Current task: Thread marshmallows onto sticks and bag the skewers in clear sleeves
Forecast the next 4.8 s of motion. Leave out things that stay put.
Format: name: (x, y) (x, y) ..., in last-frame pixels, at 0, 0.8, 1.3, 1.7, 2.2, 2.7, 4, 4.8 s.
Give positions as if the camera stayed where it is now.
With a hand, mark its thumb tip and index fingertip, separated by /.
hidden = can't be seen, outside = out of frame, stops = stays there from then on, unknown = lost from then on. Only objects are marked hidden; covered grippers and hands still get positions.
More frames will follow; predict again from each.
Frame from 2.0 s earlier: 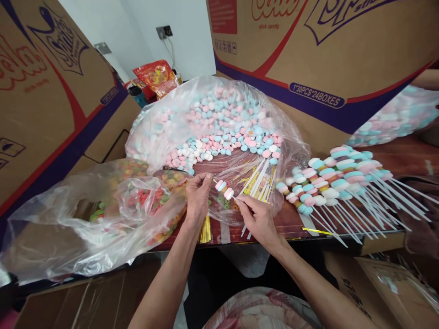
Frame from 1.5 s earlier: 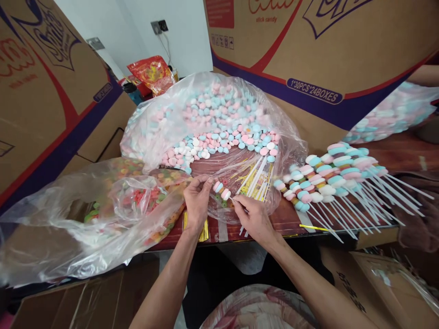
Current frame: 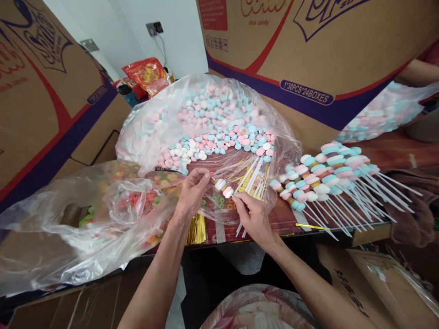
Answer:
pink and white marshmallow skewer: (225, 189) (231, 190) (232, 187) (230, 188) (230, 187) (228, 188) (230, 189) (238, 186)
white marshmallow: hidden hidden hidden hidden (206, 160) (212, 170) (221, 176) (231, 176)
red gummy ring: (211, 175) (219, 175) (224, 176) (222, 176) (222, 175) (220, 177) (224, 180) (234, 180)
left hand: (213, 173)/(210, 173) (225, 178)/(224, 182) (198, 155)/(204, 151) (200, 159)/(205, 155) (204, 163)/(208, 157) (218, 173)/(215, 168) (219, 177)/(221, 173) (225, 173)/(219, 163)
right hand: (237, 198)/(231, 202) (239, 198)/(234, 202) (241, 194)/(237, 199) (239, 195)/(234, 199) (238, 194)/(234, 198) (237, 196)/(233, 199) (238, 196)/(235, 203) (254, 195)/(248, 203)

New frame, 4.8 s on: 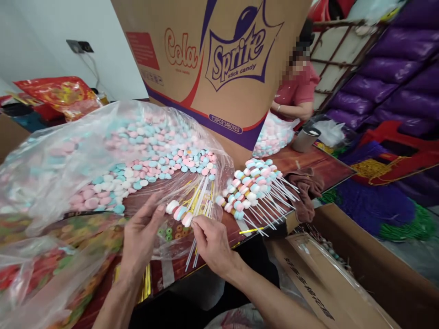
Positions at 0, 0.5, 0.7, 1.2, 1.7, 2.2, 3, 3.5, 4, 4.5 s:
pink and white marshmallow skewer: (182, 216) (282, 173) (279, 170) (279, 170) (279, 170) (279, 170) hidden hidden hidden hidden
white skewer stick with blue marshmallows: hidden hidden hidden hidden hidden (206, 241) (175, 241) (176, 235) (176, 240) (187, 224)
blue marshmallow: hidden hidden hidden hidden hidden hidden (158, 211) (157, 215) (162, 221) (183, 220)
left hand: (166, 206)/(162, 195) (125, 240)/(125, 233) (137, 237)/(138, 229) (164, 184)/(172, 178) (177, 173)/(179, 170) (189, 175)/(191, 172) (161, 214)/(160, 206) (159, 218)/(157, 212) (164, 225)/(164, 213) (172, 229)/(181, 217)
right hand: (198, 222)/(194, 232) (284, 168)/(286, 174) (286, 171)/(279, 173) (206, 235)/(200, 240) (199, 228)/(194, 236) (208, 233)/(190, 229) (177, 250)/(178, 249) (177, 239)/(171, 237) (175, 236)/(174, 250) (186, 222)/(190, 234)

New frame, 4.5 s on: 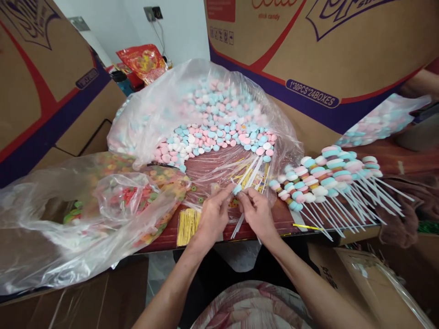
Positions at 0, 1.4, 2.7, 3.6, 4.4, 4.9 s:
white skewer stick with blue marshmallows: (240, 194) (239, 200) (237, 192) (236, 191) (231, 195) (232, 196)
white and blue marshmallow: hidden hidden hidden (209, 153) (216, 177) (223, 183)
left hand: (226, 194)/(235, 186) (227, 189)/(227, 182) (215, 162)/(217, 158) (210, 155)/(212, 151) (218, 178)/(217, 171) (221, 186)/(226, 177)
right hand: (240, 192)/(242, 204) (245, 207)/(237, 199) (241, 196)/(239, 205) (239, 195)/(237, 202) (235, 201)/(234, 211) (237, 201)/(239, 211)

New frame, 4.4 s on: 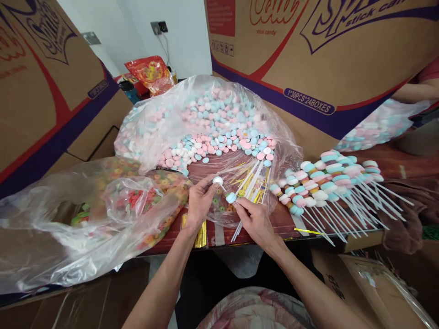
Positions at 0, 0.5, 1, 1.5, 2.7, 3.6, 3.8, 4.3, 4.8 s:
white skewer stick with blue marshmallows: (232, 198) (234, 199) (236, 193) (243, 190) (246, 196) (235, 202) (234, 203) (238, 207) (245, 199)
blue marshmallow: (231, 197) (234, 198) (236, 194) (243, 192) (248, 198) (236, 204) (235, 205) (240, 208) (246, 202)
white and blue marshmallow: (217, 181) (225, 187) (230, 186) (239, 182) (242, 187) (229, 194) (228, 196) (234, 203) (241, 192)
yellow-green gummy ring: hidden hidden hidden hidden hidden (223, 189) (225, 191) (232, 189) (238, 186)
left hand: (220, 182)/(219, 175) (222, 190)/(227, 181) (221, 193)/(228, 185) (217, 189)/(221, 188) (229, 209)/(235, 207) (222, 190)/(220, 188) (224, 189)/(218, 188) (236, 197)/(228, 192) (206, 161)/(208, 157)
right hand: (236, 204)/(236, 214) (238, 205)/(241, 215) (242, 199)/(242, 207) (246, 198)/(245, 205) (251, 209)/(246, 207) (242, 214)/(236, 215) (241, 215)/(237, 219) (244, 214)/(243, 222) (250, 209)/(246, 214)

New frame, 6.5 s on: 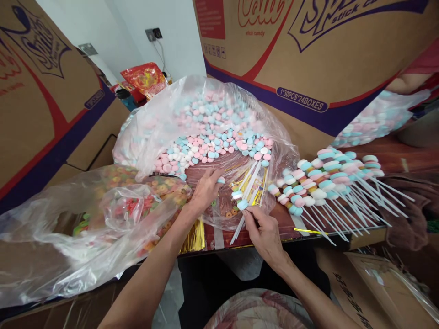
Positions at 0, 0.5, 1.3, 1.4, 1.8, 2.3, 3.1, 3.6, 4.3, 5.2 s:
white skewer stick with blue marshmallows: (241, 202) (240, 202) (233, 202) (233, 202) (232, 203) (235, 204) (237, 202) (245, 198) (377, 164) hidden
blue marshmallow: (242, 205) (242, 205) (235, 206) (236, 206) (234, 207) (238, 206) (240, 205) (253, 202) hidden hidden
white and blue marshmallow: (237, 195) (235, 195) (229, 197) (229, 197) (228, 198) (231, 198) (234, 197) (244, 195) hidden hidden
pale blue and pink marshmallow: (221, 180) (218, 181) (218, 184) (219, 184) (219, 185) (227, 188) (230, 189) (235, 188) hidden hidden
yellow-green gummy ring: (235, 188) (233, 189) (225, 191) (225, 191) (225, 192) (228, 193) hidden hidden hidden hidden
left hand: (219, 182)/(225, 176) (217, 184)/(221, 177) (222, 186)/(218, 180) (221, 186)/(219, 179) (219, 185)/(219, 179) (227, 187)/(227, 183) (227, 190)/(227, 183) (218, 189)/(216, 179) (196, 208)/(195, 205) (222, 174)/(228, 173)
right hand: (246, 212)/(243, 215) (245, 212)/(242, 216) (241, 215)/(235, 217) (241, 215)/(235, 216) (240, 216)/(234, 219) (243, 213)/(241, 222) (243, 212)/(242, 222) (268, 213)/(258, 213) (408, 161)/(399, 162) (252, 181)/(251, 172)

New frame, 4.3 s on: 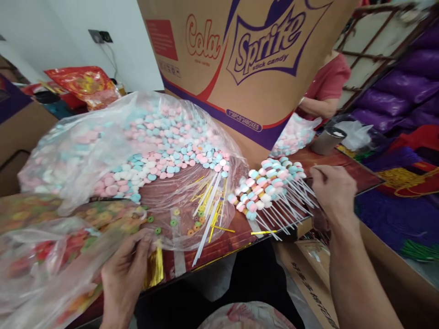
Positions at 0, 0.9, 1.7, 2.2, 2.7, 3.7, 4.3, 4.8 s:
white skewer stick: hidden hidden hidden hidden hidden (222, 202) (203, 213) (190, 224)
left hand: (149, 237)/(149, 233) (181, 192)/(188, 191) (223, 164)/(225, 165) (220, 164)/(222, 163) (225, 166)/(228, 165) (185, 206)/(184, 207) (184, 207)/(187, 199) (181, 211)/(181, 202)
right hand: (313, 169)/(310, 169) (213, 196)/(211, 186) unknown

